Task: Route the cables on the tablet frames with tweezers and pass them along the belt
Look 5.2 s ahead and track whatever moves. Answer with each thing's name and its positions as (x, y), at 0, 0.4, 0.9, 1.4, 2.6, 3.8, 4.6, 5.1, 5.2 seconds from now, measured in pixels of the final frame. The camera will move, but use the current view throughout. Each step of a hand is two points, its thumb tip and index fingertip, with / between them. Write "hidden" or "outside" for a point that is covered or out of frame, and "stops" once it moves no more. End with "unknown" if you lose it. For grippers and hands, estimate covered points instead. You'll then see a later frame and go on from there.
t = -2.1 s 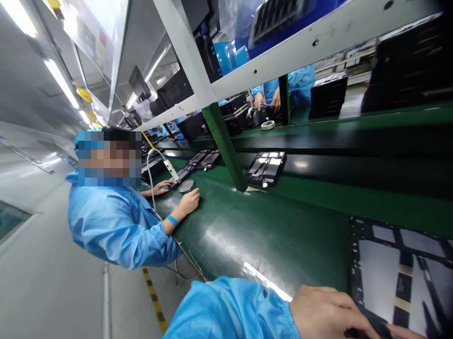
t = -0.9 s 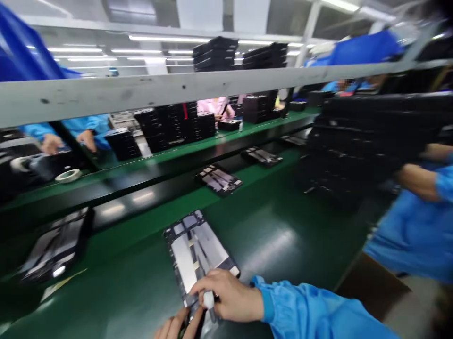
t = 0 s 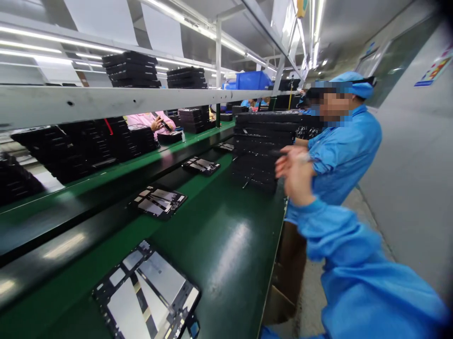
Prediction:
black tweezers with white band: (208, 289) (197, 310) (181, 338) outside outside (163, 320) (147, 327) stops

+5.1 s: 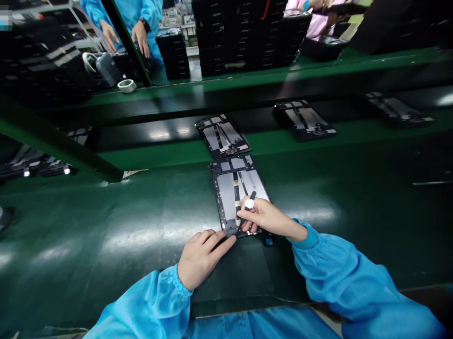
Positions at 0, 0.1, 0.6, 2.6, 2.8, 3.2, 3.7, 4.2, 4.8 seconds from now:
open tablet frame: (240, 195) (240, 195) (240, 195) (235, 129) (223, 128) stops
open tablet frame: (222, 135) (222, 135) (222, 135) (222, 135) (209, 124) (202, 132) (192, 159) (240, 201) (241, 197)
black tweezers with white band: (248, 207) (249, 207) (263, 215) (289, 200) (284, 199) (276, 195) (294, 194) (297, 202) (295, 226)
left hand: (223, 246)/(234, 237) (222, 246)/(234, 237) (222, 245)/(234, 237) (232, 135)/(228, 133) (206, 134)/(201, 132) (187, 129)/(181, 129) (179, 155)/(172, 149) (222, 222)/(217, 199) (231, 242)/(230, 219)
right hand: (233, 214)/(241, 214) (236, 213)/(243, 214) (251, 216)/(256, 220) (282, 193)/(276, 200) (279, 193)/(272, 199) (272, 190)/(264, 192) (288, 185)/(269, 180) (287, 200)/(278, 189) (282, 228)/(277, 203)

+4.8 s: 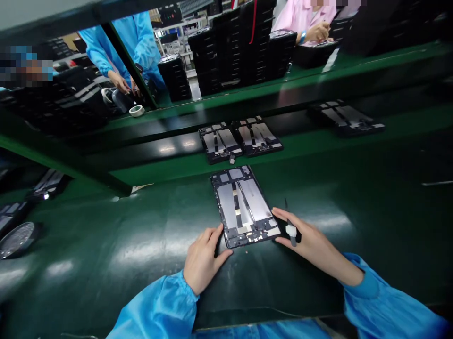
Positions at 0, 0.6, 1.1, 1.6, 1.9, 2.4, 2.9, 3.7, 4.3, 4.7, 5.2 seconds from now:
black tweezers with white band: (291, 232) (255, 240) (254, 241) (254, 242) (252, 241) (247, 240) (238, 235) (242, 242) (245, 241) (252, 234) (253, 252)
left hand: (229, 250)/(227, 227) (233, 242)/(237, 243) (236, 243)/(239, 242) (235, 243)/(237, 243) (234, 245)/(235, 247) (224, 248)/(229, 239) (215, 242)/(224, 237) (211, 246)/(220, 237) (212, 247)/(220, 240) (220, 260)/(229, 252) (232, 284)/(244, 278)
right hand: (279, 234)/(272, 210) (242, 239)/(232, 231) (241, 239)/(232, 232) (241, 239)/(231, 232) (243, 240)/(230, 231) (238, 237)/(227, 229) (231, 232)/(221, 225) (231, 239)/(227, 239) (234, 240)/(228, 238) (235, 237)/(235, 239) (242, 258)/(247, 261)

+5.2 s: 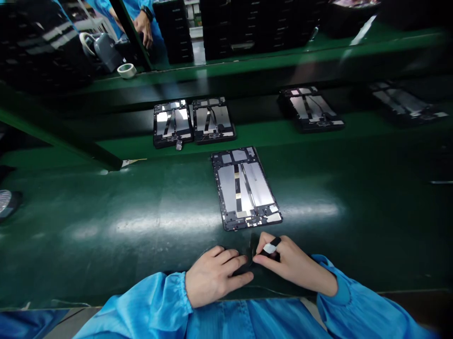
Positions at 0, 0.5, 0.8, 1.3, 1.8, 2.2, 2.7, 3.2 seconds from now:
black tweezers with white band: (268, 249) (281, 245) (260, 200) (255, 202) (257, 203) (272, 203) (279, 208) (280, 208)
left hand: (241, 279)/(255, 274) (248, 283)/(261, 281) (237, 254)/(248, 251) (233, 240)/(239, 234) (235, 241)/(242, 234) (235, 241)/(246, 232) (237, 240)/(249, 231) (240, 237)/(253, 228)
right hand: (254, 254)/(260, 257) (263, 245)/(271, 252) (245, 209)/(253, 209) (241, 211)/(248, 212) (244, 212)/(250, 213) (257, 208)/(263, 211) (265, 210)/(270, 215) (265, 211)/(270, 216)

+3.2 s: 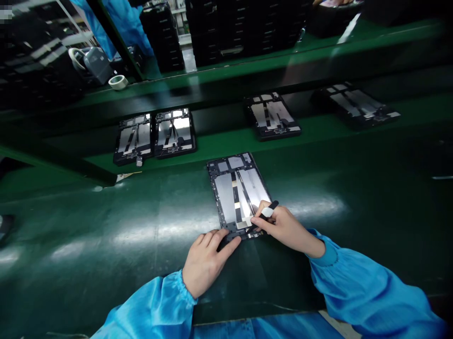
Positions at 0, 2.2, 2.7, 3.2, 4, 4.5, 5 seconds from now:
open tablet frame: (272, 115) hidden (270, 193) stops
black tweezers with white band: (264, 215) hidden outside (349, 187) (341, 175) hidden hidden
clear sheet of black tape strips: hidden hidden hidden hidden hidden (327, 244) (301, 277)

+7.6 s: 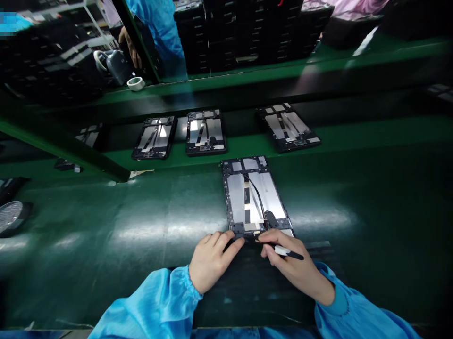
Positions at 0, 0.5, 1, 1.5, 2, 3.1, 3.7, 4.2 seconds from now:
black tweezers with white band: (279, 250) (282, 251) (291, 253) (276, 251) (262, 251) (265, 211) (267, 212) (284, 221)
left hand: (233, 247)/(242, 238) (228, 250)/(239, 242) (222, 266)/(231, 258) (230, 286)/(237, 274) (238, 289)/(245, 275) (236, 254)/(244, 247) (237, 256)/(249, 244) (237, 252)/(249, 243)
right hand: (265, 243)/(260, 243) (267, 246)/(258, 242) (269, 250)/(265, 250) (256, 255)/(259, 260) (246, 254)/(252, 260) (248, 220)/(255, 221) (250, 220)/(257, 220) (270, 222)/(274, 228)

